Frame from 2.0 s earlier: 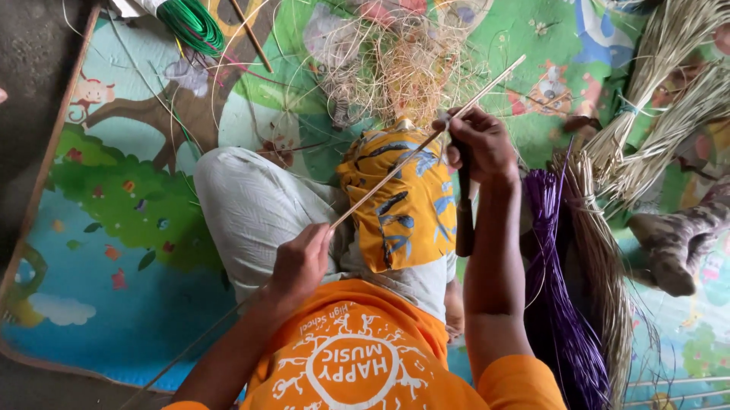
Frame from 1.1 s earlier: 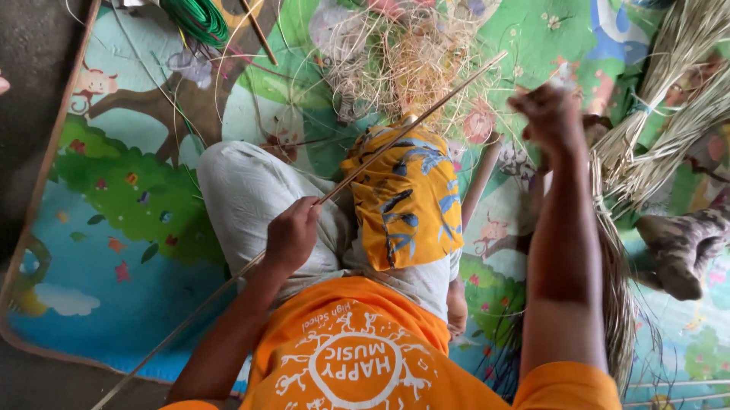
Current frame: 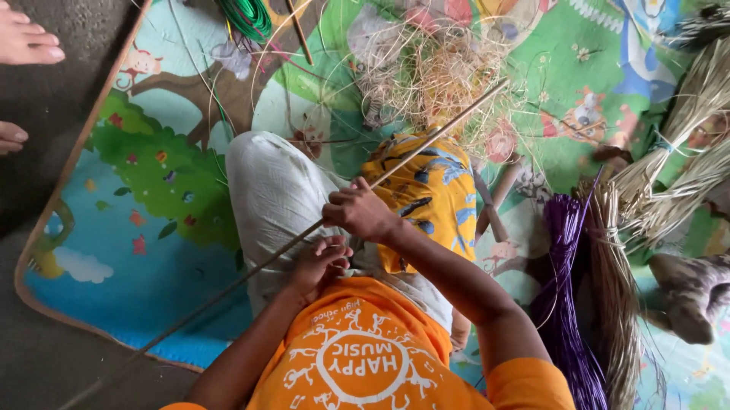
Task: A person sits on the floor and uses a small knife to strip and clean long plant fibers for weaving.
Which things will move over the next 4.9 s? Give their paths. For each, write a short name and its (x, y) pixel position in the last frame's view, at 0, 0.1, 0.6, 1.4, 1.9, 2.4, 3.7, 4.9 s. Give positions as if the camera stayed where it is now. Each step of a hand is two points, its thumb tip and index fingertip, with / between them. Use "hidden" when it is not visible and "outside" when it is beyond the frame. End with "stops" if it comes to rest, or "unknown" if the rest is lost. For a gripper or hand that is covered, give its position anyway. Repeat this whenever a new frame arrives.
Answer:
long thin tan fiber strip: (314, 228) (325, 220) (319, 242) (613, 147) (527, 134) (497, 125) (496, 121) (481, 115)
small knife with wooden handle: (487, 203) (487, 203) (487, 203) (487, 203) (487, 203) hidden (518, 224) (459, 249)
left hand: (345, 247)/(341, 240) (345, 247)/(343, 242) (345, 250)/(343, 241) (344, 246)/(349, 236) (361, 220)/(372, 210) (380, 237)/(379, 226) (409, 201)/(404, 191) (400, 186)/(401, 188)
right hand: (317, 222)/(333, 215) (323, 220)/(345, 216) (355, 226)/(359, 216) outside/(720, 69) (596, 75)/(582, 70) (480, 132)/(473, 133) (516, 206)/(512, 209) (464, 196)/(460, 196)

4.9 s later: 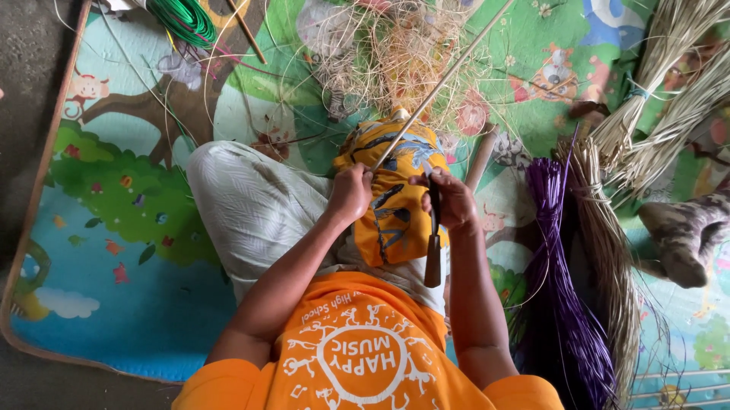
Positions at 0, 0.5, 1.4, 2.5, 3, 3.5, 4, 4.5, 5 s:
long thin tan fiber strip: (439, 88) (437, 84) (432, 97) (460, 83) (460, 83) (460, 83) (460, 83) (479, 64) (502, 36)
small knife with wooden handle: (435, 228) (420, 217) (429, 213) (432, 210) (434, 209) (431, 212) (415, 239) (416, 227) (420, 230)
left hand: (369, 173)/(372, 174) (369, 175)/(376, 161) (336, 197)/(331, 190) (315, 178)/(323, 170) (313, 176)/(321, 168) (326, 182)/(329, 175) (331, 183)/(334, 179) (343, 188)/(347, 188) (344, 189)/(345, 183)
right hand: (436, 173)/(432, 173) (414, 161)/(414, 162) (419, 156)/(416, 154) (423, 153)/(422, 156) (425, 154)/(422, 156) (424, 155)/(419, 155) (398, 177)/(391, 177) (397, 168)/(389, 168) (404, 169)/(396, 171)

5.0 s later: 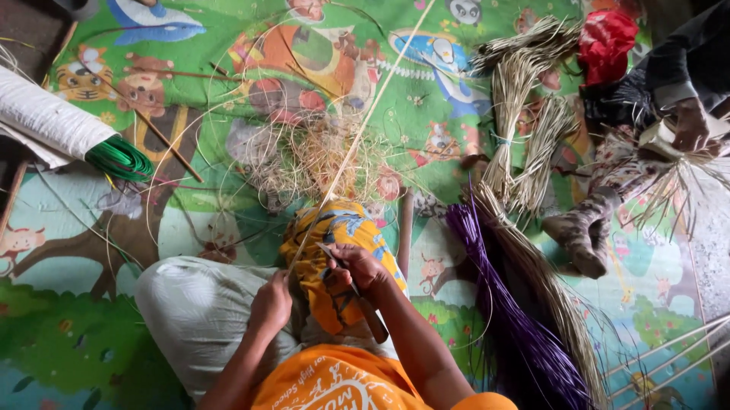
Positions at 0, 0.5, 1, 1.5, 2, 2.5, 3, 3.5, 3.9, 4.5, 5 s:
long thin tan fiber strip: (355, 146) (359, 144) (358, 141) (356, 150) (354, 147) (354, 138) (358, 162) (354, 188) (342, 202) (354, 208) (355, 202)
small knife with wooden handle: (360, 297) (424, 216) (365, 294) (361, 285) (370, 284) (371, 280) (370, 279) (360, 281) (357, 280) (360, 285) (360, 288)
left hand: (288, 282)/(289, 277) (286, 280)/(284, 275) (288, 271)/(291, 271) (288, 278)/(293, 277) (294, 277)/(297, 279) (285, 273)/(286, 268) (299, 277)/(303, 277) (301, 283)/(309, 294) (297, 286)/(302, 289) (306, 287)/(307, 287) (316, 259)/(320, 260)
right hand: (336, 249)/(330, 252) (439, 146)/(428, 125) (332, 253)/(328, 252) (335, 241)/(331, 244) (352, 234)/(350, 237) (352, 233)/(347, 233) (347, 232)/(340, 224) (334, 239)/(332, 232) (330, 241)/(329, 234) (334, 245)/(327, 238) (331, 249)/(329, 237)

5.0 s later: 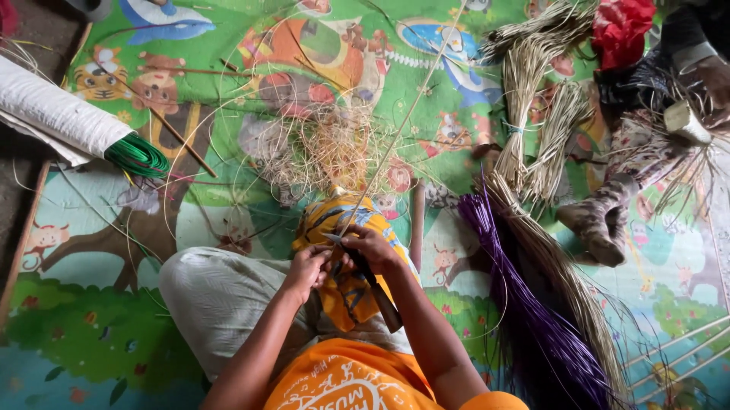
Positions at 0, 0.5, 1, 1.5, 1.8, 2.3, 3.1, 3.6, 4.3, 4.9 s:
long thin tan fiber strip: (365, 194) (365, 190) (358, 184) (360, 199) (364, 195) (359, 186) (360, 201) (347, 224) (355, 225) (367, 199)
left hand: (328, 250)/(331, 251) (323, 256)/(324, 257) (324, 255)/(323, 253) (332, 255)/(332, 253) (333, 253)/(335, 252) (325, 253)/(330, 255) (334, 248)/(337, 250) (327, 263)/(329, 265) (335, 259)/(338, 261) (281, 329)/(281, 346)
right hand: (343, 241)/(340, 229) (353, 236)/(349, 232) (355, 231)/(352, 232) (351, 236)/(346, 230) (351, 238)/(346, 232) (366, 232)/(366, 236) (346, 241)/(343, 231) stops

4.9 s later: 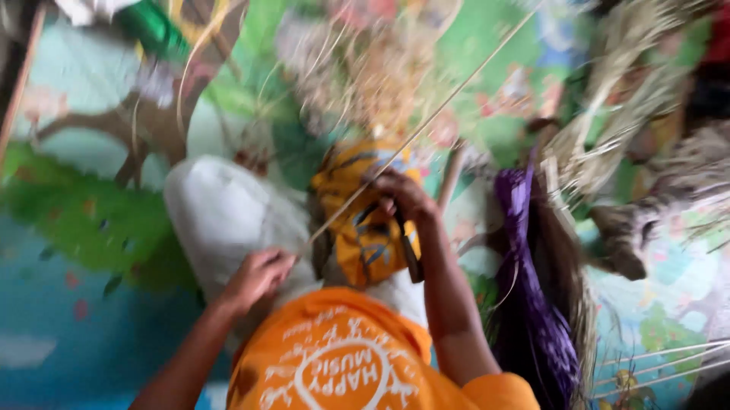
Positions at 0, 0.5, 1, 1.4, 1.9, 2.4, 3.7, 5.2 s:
long thin tan fiber strip: (408, 141) (446, 102) (453, 99) (444, 106) (446, 103) (440, 108) (429, 120) (366, 187)
small knife with wooden handle: (403, 230) (401, 221) (403, 208) (400, 216) (400, 216) (401, 217) (405, 218) (405, 225)
left hand: (291, 258)/(288, 274) (316, 225)/(315, 219) (491, 372)/(641, 374) (359, 186)/(354, 182) (367, 176)/(363, 175) (368, 177)/(366, 179) (367, 177)/(367, 179) (337, 217)/(342, 217)
right hand: (377, 182)/(375, 173) (377, 174)/(376, 163) (383, 170)/(381, 160) (379, 172)/(381, 163) (379, 171)/(381, 163) (379, 172)/(380, 162) (380, 172)/(381, 159) (379, 182)/(378, 169)

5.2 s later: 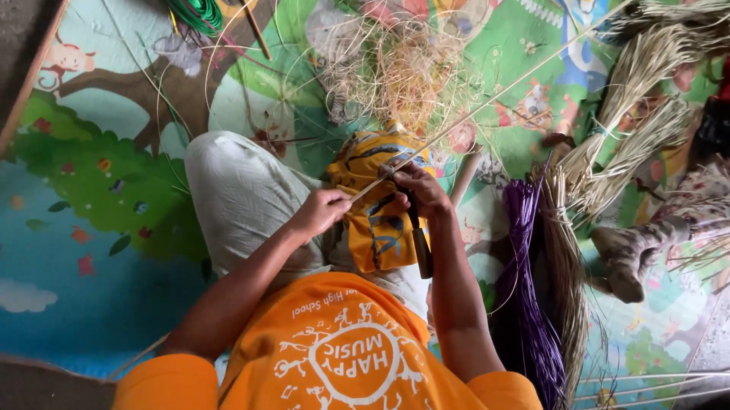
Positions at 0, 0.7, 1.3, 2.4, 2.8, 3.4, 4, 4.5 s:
long thin tan fiber strip: (382, 179) (339, 213) (399, 174) (385, 188) (344, 216) (385, 187) (330, 226) (273, 271)
small knife with wooden handle: (415, 221) (420, 220) (424, 222) (427, 224) (428, 221) (423, 227) (427, 219) (448, 212)
left hand: (349, 205)/(353, 205) (220, 300)/(228, 297) (388, 186)/(387, 184) (386, 189)/(389, 186) (295, 252)/(301, 251) (386, 187)/(389, 182) (320, 232)/(325, 229) (221, 307)/(230, 302)
right hand: (396, 176)/(396, 162) (402, 172)/(403, 160) (409, 176)/(408, 163) (407, 175)/(406, 162) (413, 172)/(412, 164) (409, 177)/(409, 164) (413, 169)/(416, 161) (440, 158)/(441, 152)

